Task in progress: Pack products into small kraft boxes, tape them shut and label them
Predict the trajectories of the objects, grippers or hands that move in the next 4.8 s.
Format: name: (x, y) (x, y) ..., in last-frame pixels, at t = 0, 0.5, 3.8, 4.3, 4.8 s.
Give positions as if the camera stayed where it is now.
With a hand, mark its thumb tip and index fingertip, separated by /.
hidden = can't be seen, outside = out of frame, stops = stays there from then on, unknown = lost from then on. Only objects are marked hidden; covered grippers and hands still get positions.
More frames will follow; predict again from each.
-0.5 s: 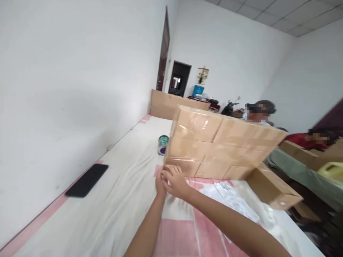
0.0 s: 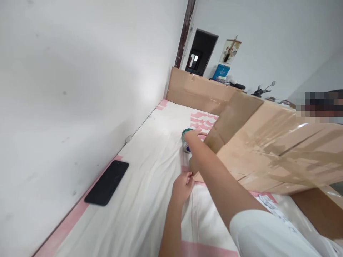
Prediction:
green bottle: (186, 141) hidden hidden outside outside

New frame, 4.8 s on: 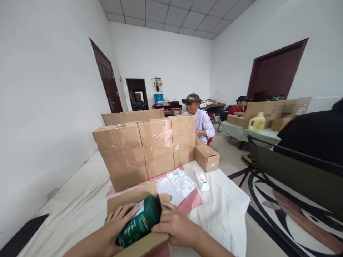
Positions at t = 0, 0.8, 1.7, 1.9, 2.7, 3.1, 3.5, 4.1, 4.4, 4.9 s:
green bottle: (138, 223) (142, 220) (144, 215) (144, 214) (150, 230) (150, 241) (159, 234) (150, 237) (146, 238) (144, 231)
small kraft box: (138, 228) (136, 231) (135, 230) (132, 228) (145, 244) (143, 252) outside (144, 256) (142, 255) (139, 243)
left hand: (127, 247)/(140, 207) (126, 234)/(150, 207) unknown
right hand: (160, 235)/(151, 234) (161, 229)/(160, 228) (156, 223)/(159, 222) (154, 229)/(153, 225) (166, 239)/(173, 231) (169, 245)/(175, 237) (170, 246)/(175, 237) (167, 250)/(174, 239) (166, 255)/(172, 245) (167, 253)/(172, 249)

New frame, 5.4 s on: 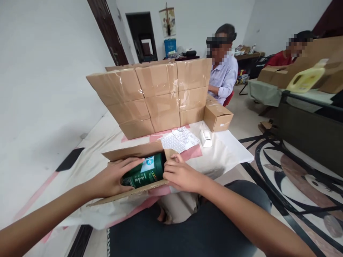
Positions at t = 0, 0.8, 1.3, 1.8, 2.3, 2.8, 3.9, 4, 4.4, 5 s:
green bottle: (144, 172) (141, 180) (133, 187) (135, 183) (134, 182) (132, 178) (137, 170) (137, 170) hidden hidden
small kraft box: (137, 178) (134, 185) (130, 190) (134, 186) (136, 185) (134, 189) (137, 178) (139, 176) (142, 177) (145, 177)
left hand: (133, 183)/(143, 160) (129, 196)/(145, 174) (102, 180)/(115, 178) (103, 189)/(109, 192) (125, 180)/(124, 173) (112, 182)/(116, 174) (108, 184)/(116, 175) (112, 183)/(112, 167) (119, 177)/(129, 172) (120, 179)/(129, 174)
right hand: (164, 178)/(168, 180) (161, 178)/(153, 169) (153, 191)/(149, 178) (149, 190)/(145, 171) (147, 188)/(142, 170) (144, 185)/(144, 165) (159, 175)/(156, 164) (160, 171)/(163, 150) (167, 159)/(164, 159) (207, 131)/(209, 138)

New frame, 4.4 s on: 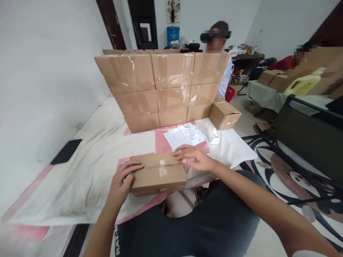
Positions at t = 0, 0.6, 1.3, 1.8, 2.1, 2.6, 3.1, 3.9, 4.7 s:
right hand: (185, 156)/(179, 156) (216, 130)/(217, 136) (215, 133)/(216, 135) (213, 132)/(214, 133) (213, 131)/(214, 133) (214, 131)/(215, 135) (215, 130)/(215, 134) (213, 136)/(216, 136) (214, 135)/(213, 138)

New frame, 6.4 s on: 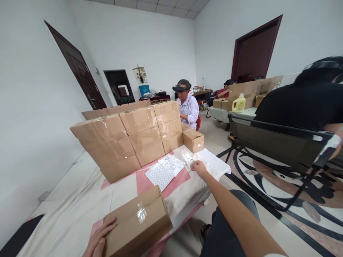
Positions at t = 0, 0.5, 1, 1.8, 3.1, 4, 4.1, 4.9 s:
strip of clear tape: (189, 163) (186, 161) (183, 159) (160, 205) (126, 189) (114, 199) (113, 198) (116, 199)
right hand: (190, 163)/(191, 166) (187, 163)/(191, 165) (179, 159)/(186, 163) (159, 215)/(166, 212) (157, 183)/(150, 173) (150, 186)/(144, 174) stops

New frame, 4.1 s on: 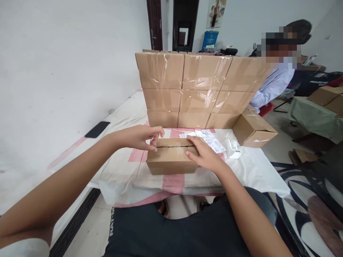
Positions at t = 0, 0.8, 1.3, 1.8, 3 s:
left hand: (156, 151)/(160, 141) (158, 155)/(164, 142) (159, 152)/(166, 145) (160, 151)/(167, 147) (159, 148)/(154, 146)

